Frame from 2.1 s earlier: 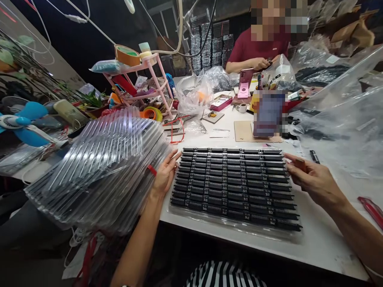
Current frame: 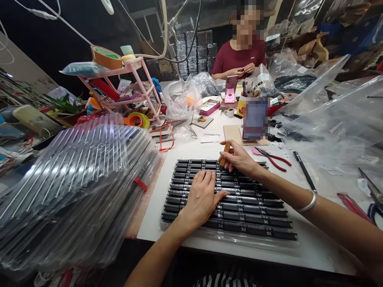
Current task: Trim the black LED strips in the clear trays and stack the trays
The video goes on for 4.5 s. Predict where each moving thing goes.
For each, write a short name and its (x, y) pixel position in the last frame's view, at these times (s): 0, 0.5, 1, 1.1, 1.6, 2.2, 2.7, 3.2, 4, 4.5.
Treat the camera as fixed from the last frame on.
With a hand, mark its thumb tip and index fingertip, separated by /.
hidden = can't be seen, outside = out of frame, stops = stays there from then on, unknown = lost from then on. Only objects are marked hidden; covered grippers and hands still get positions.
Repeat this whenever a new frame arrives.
orange-handled knife: (225, 155) (224, 155) (227, 152) (240, 146) (299, 160) (303, 161) (302, 161) (308, 160) (334, 216) (323, 189)
left hand: (230, 192)/(217, 173) (231, 195)/(217, 174) (231, 193)/(217, 174) (226, 192)/(213, 169) (239, 217)/(225, 180) (275, 241)/(256, 189) (283, 248)/(270, 197) (190, 225)/(182, 195) (183, 227)/(170, 197) (189, 225)/(180, 195)
right hand: (219, 152)/(221, 144) (219, 153)/(220, 147) (224, 149)/(224, 142) (236, 143)/(236, 135) (300, 154)/(299, 146) (307, 155)/(302, 145) (305, 154)/(301, 144) (307, 156)/(310, 146) (320, 206)/(320, 194) (315, 195)/(318, 187)

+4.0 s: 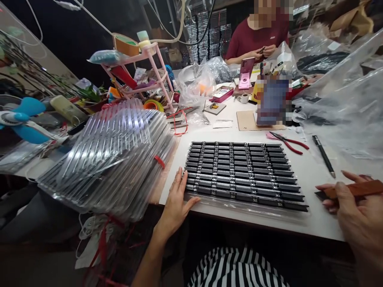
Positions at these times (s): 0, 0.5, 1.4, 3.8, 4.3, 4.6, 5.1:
orange-handled knife: (350, 191) (341, 169) (345, 175) stops
clear tray of black LED strips: (241, 174) (241, 174) (238, 168) (236, 173) (227, 170) (226, 169) (227, 174)
clear ribbed plastic lid: (105, 143) (105, 143) (105, 143) (236, 171) (226, 167) (224, 167) (225, 172)
left hand: (198, 196)/(187, 170) (203, 195)/(196, 169) (201, 190)/(186, 163) (188, 157)/(190, 152) (189, 154)/(185, 150) (190, 156)/(184, 152) (193, 160)/(184, 156)
right hand: (335, 180)/(337, 171) (331, 173)/(336, 168) (289, 204)/(304, 172) (289, 166)/(284, 155) (283, 165)/(281, 151) (283, 166)/(282, 152) (282, 168)/(283, 154)

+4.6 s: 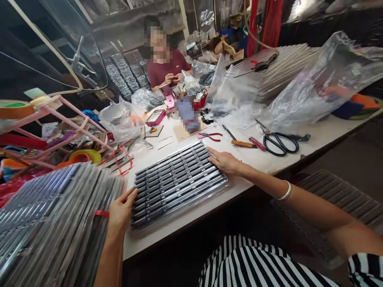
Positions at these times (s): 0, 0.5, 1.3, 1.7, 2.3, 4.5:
clear tray of black LED strips: (177, 182) (176, 186) (244, 207) (253, 214) (332, 220) hidden
clear ribbed plastic lid: (177, 180) (175, 185) (246, 206) (258, 213) (337, 219) hidden
left hand: (138, 189)/(135, 188) (137, 194)/(134, 192) (191, 179)/(188, 169) (217, 196)/(202, 176) (313, 222)/(292, 215) (209, 273)/(202, 229)
right hand: (209, 158)/(207, 147) (208, 160)/(207, 149) (304, 216)/(301, 198) unknown

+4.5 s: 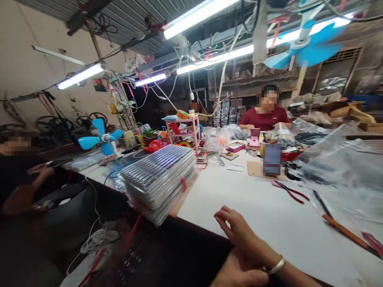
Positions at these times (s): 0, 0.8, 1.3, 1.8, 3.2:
clear tray of black LED strips: (159, 163) (153, 169) (150, 177) (186, 165) (244, 211)
clear ribbed plastic tray shell: hidden hidden hidden (187, 165) (242, 206)
clear ribbed plastic lid: (159, 162) (153, 168) (151, 176) hidden hidden
left hand: (254, 273)/(254, 246) (126, 191)/(128, 178) unknown
right hand: (219, 214)/(216, 219) (184, 153)/(185, 150) (191, 166)/(182, 158) (251, 171)/(246, 170) (285, 213)/(290, 211)

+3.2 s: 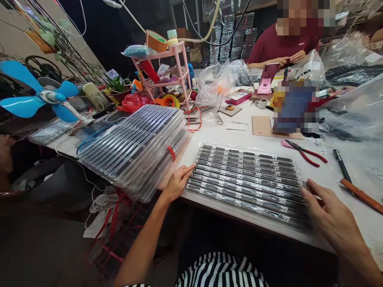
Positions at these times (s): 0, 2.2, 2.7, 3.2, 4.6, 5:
clear ribbed plastic tray shell: (245, 179) hidden outside hidden hidden (295, 176)
left hand: (192, 172)/(196, 164) (196, 174)/(198, 165) (227, 193)/(219, 167) (246, 203)/(241, 172) unknown

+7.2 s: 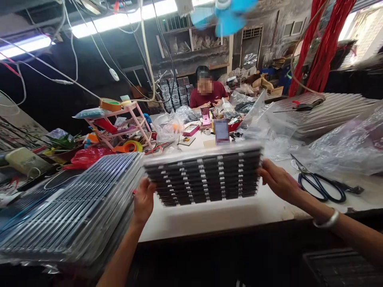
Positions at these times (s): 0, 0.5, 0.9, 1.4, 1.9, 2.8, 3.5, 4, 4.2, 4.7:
clear tray of black LED strips: (203, 177) (208, 198) (208, 198) (207, 195) (207, 192) (207, 192) (210, 194) (209, 191) stops
clear ribbed plastic lid: hidden (208, 196) (208, 196) (207, 194) (203, 174) (106, 187) stops
left hand: (154, 183)/(157, 182) (168, 186)/(167, 197) (166, 206)/(165, 199) (166, 202)/(168, 196) (157, 200)/(153, 191) (140, 205)/(140, 193) (180, 224)/(167, 198) (183, 223)/(167, 195) (185, 225)/(169, 195) unknown
right hand: (258, 171)/(257, 175) (235, 174)/(244, 184) (249, 197)/(246, 184) (242, 193)/(239, 184) (241, 184)/(235, 170) (253, 190)/(248, 185) (250, 192)/(248, 186) (247, 193)/(245, 182) stops

